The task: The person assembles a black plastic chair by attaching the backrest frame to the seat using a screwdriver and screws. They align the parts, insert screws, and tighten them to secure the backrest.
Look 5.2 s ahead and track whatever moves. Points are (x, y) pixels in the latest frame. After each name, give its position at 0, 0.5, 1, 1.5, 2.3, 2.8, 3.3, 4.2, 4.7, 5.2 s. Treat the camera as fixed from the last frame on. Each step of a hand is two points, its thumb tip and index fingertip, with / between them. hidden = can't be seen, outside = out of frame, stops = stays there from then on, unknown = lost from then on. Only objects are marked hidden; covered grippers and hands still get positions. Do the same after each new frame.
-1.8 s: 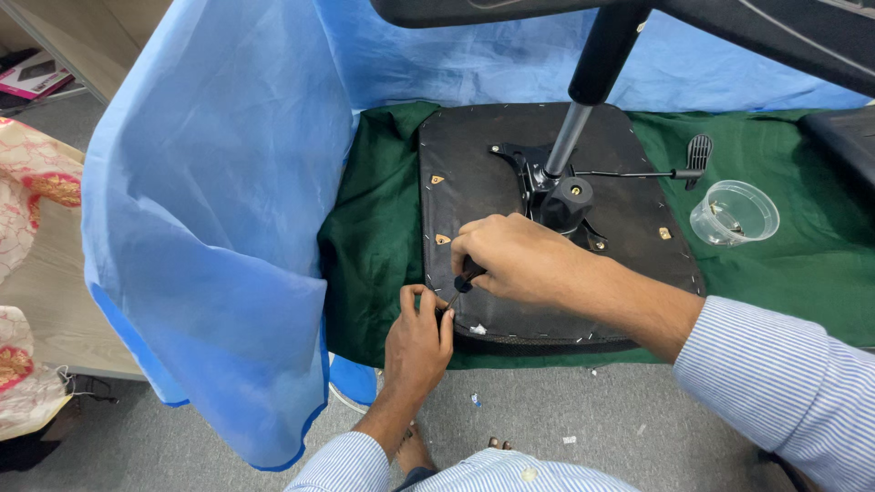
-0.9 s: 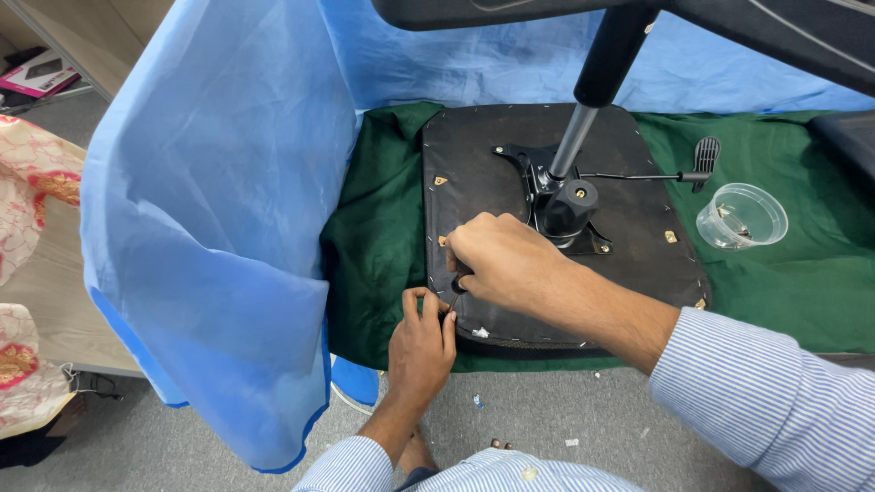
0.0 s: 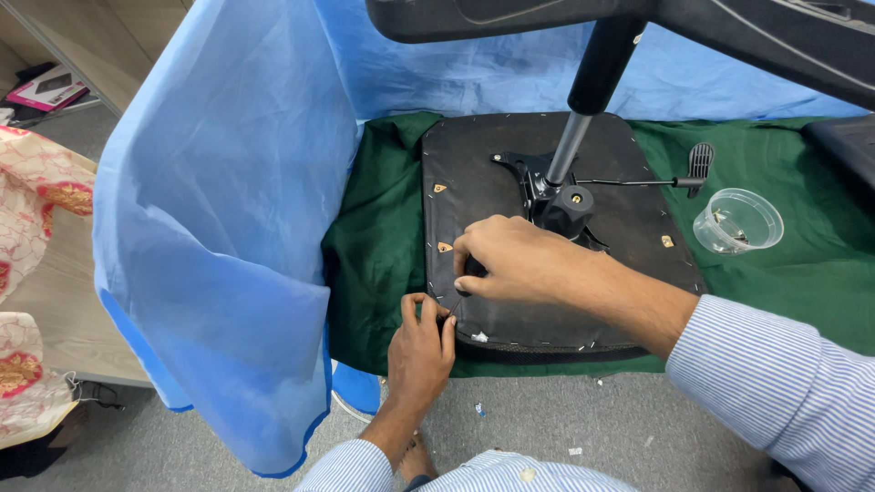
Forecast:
black-handled screwdriver: (466, 273) (455, 285) (450, 283) hidden hidden (541, 327) (560, 294) (554, 305) stops
left hand: (452, 319)/(440, 315) (451, 318)/(435, 313) (449, 318)/(436, 311) (449, 317)/(437, 311) (446, 314)/(432, 305) (443, 358)/(438, 302) (489, 377)/(477, 308) (463, 341)/(462, 331) (468, 315)/(462, 314) (471, 312)/(471, 303)
right hand: (468, 285)/(472, 275) (466, 291)/(450, 294) (453, 286)/(441, 278) (444, 281)/(447, 270) (454, 277)/(448, 267) (576, 354)/(577, 334) (574, 333)/(579, 332) (573, 347)/(579, 323) (576, 347)/(585, 325) (582, 345)/(579, 323)

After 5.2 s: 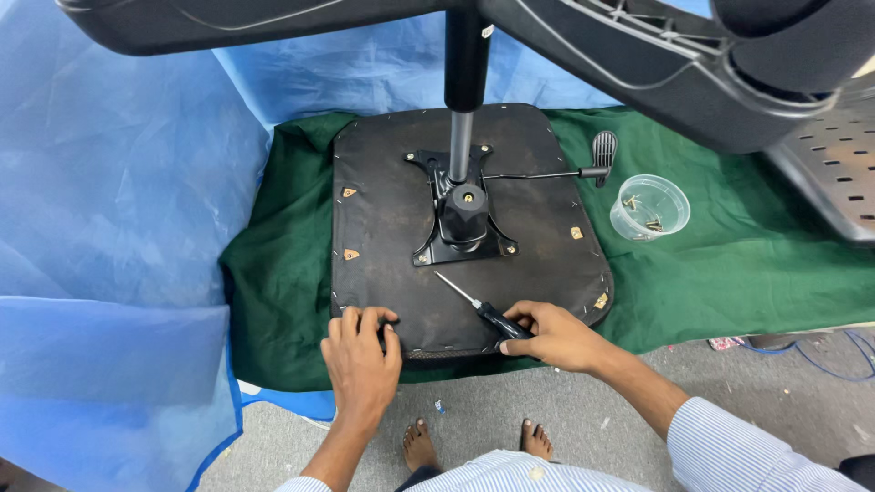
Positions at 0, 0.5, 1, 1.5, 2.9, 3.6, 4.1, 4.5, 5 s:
black-handled screwdriver: (485, 310) (514, 307) (484, 282) stops
clear plastic cup of screws: (649, 208) (649, 208) (649, 208) (630, 230) (619, 225) (631, 195) stops
left hand: (389, 328)/(388, 319) (541, 323)/(539, 283) (546, 296)/(536, 256) (541, 290)/(548, 264) (538, 295)/(537, 266) (541, 279)/(543, 248) (661, 254)/(674, 241) (743, 257)/(747, 220) (739, 261)/(723, 231)
right hand: (507, 352)/(507, 328) (554, 328)/(552, 295) (612, 293)/(619, 251) (614, 302)/(614, 272) (611, 244)/(601, 236) (669, 288)/(665, 278) (706, 281)/(697, 273) (777, 285)/(763, 255) (808, 269)/(791, 255)

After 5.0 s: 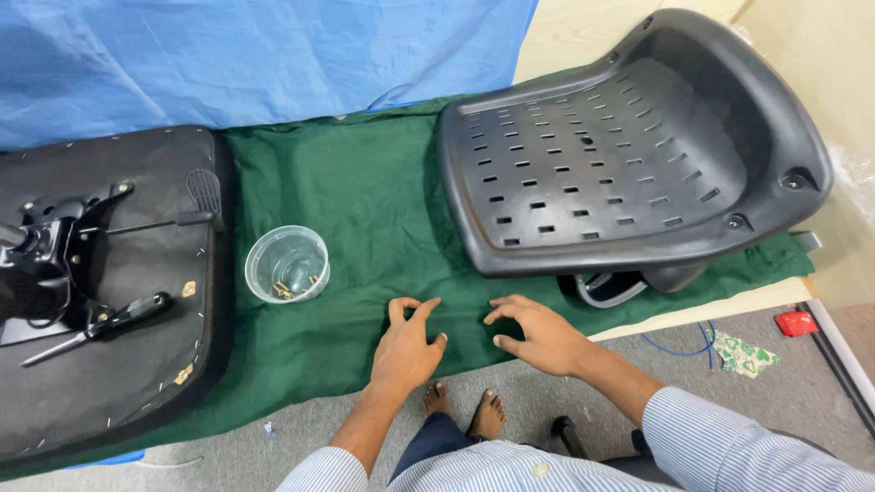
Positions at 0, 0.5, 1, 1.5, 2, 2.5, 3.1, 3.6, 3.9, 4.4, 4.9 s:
black perforated chair backrest: (604, 157) (604, 157) (613, 188) (604, 175) (576, 181) (534, 168) (532, 154) (542, 171) (546, 180) (559, 167) (564, 165)
left hand: (441, 340)/(432, 304) (472, 262)/(462, 264) (515, 269)/(502, 273) (519, 261)/(518, 262) (515, 254)/(506, 240) (459, 249)/(455, 217) (426, 157)/(438, 140) (423, 114)/(409, 123) (444, 141)/(384, 129) (677, 262)/(648, 214) (632, 276)/(660, 215)
right hand: (497, 343)/(491, 324) (545, 299)/(541, 304) (648, 173)/(648, 152) (691, 118)/(726, 89) (684, 130)/(688, 132) (685, 145)/(677, 164) (648, 144)/(670, 128) (652, 163)/(686, 162) (658, 172)/(684, 172) (728, 190)/(744, 178) (750, 207)/(761, 242)

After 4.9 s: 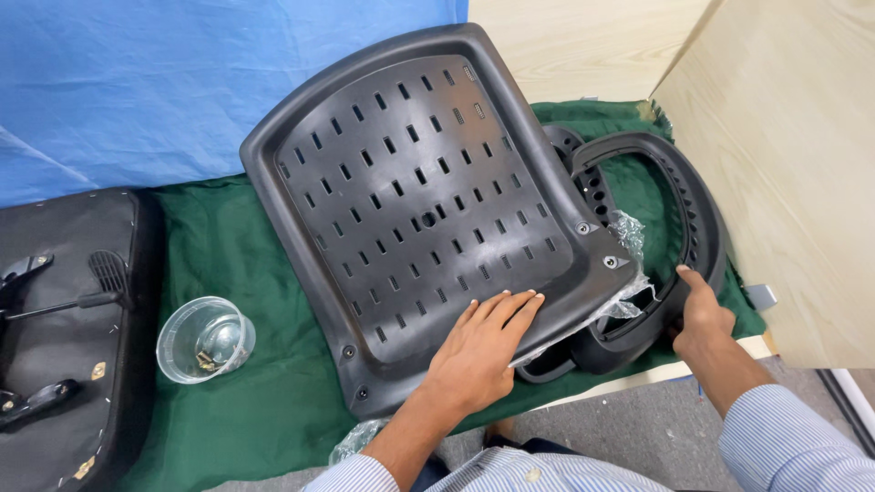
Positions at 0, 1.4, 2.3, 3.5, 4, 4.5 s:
black perforated chair backrest: (431, 225) (437, 257) (432, 258) (436, 258) (438, 253) (427, 252)
left hand: (499, 368)/(537, 297) (474, 357)/(528, 298) (505, 383)/(530, 310) (498, 389)/(533, 319) (487, 373)/(528, 299) (471, 365)/(515, 297)
right hand: (681, 267)/(698, 303) (620, 269)/(631, 248) (625, 278)/(640, 275) (617, 255)/(619, 268) (629, 223)/(635, 229) (648, 218)/(649, 215)

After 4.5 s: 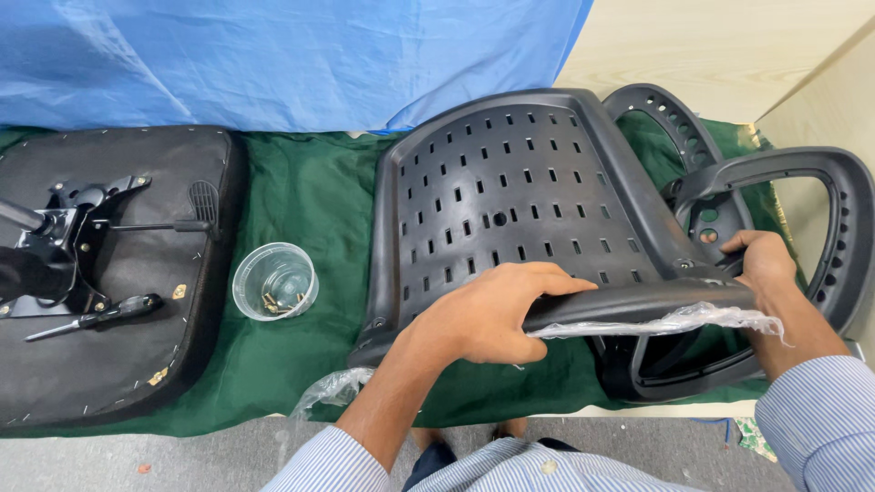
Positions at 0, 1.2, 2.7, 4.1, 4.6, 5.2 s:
black perforated chair backrest: (513, 230) (479, 239) (474, 238) (453, 251) stops
black plastic loop armrest: (766, 267) (776, 265) (707, 257) (705, 243) (612, 230) (530, 244)
left hand: (538, 349)/(594, 292) (506, 354)/(559, 307) (550, 356)/(543, 316) (552, 284)/(564, 278) (493, 189)/(531, 186) (366, 185)/(396, 188)
right hand: (729, 244)/(730, 241) (763, 215)/(768, 193) (697, 190)/(697, 176) (722, 202)/(709, 176) (580, 221)/(573, 186) (479, 309)/(463, 262)

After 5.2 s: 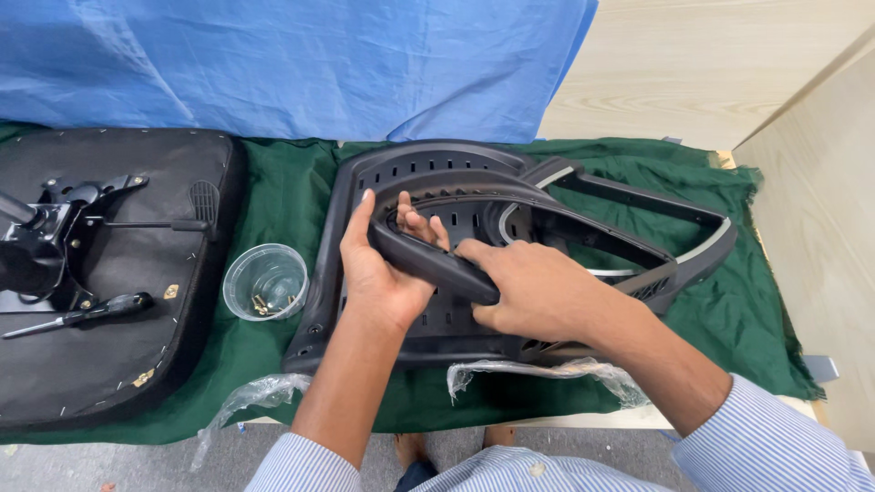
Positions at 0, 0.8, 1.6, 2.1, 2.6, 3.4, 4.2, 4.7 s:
black plastic loop armrest: (526, 253) (538, 276) (527, 268) (522, 213) (509, 246) (494, 254) stops
black loop armrest with silver trim: (615, 232) (615, 232) (607, 243) (671, 223) (795, 195) (812, 196) (787, 206) (784, 217)
left hand: (372, 193)/(400, 197) (390, 246)/(404, 233) (364, 272)/(387, 257) (344, 267)/(371, 234) (360, 267)/(376, 245) (363, 271)/(371, 259) stops
right hand: (479, 313)/(463, 269) (707, 279)/(701, 291) (661, 261)/(656, 276) (702, 251)/(709, 256) (799, 275)/(805, 294) (760, 326)/(779, 317) (790, 281)/(755, 294) (733, 271)/(708, 305)

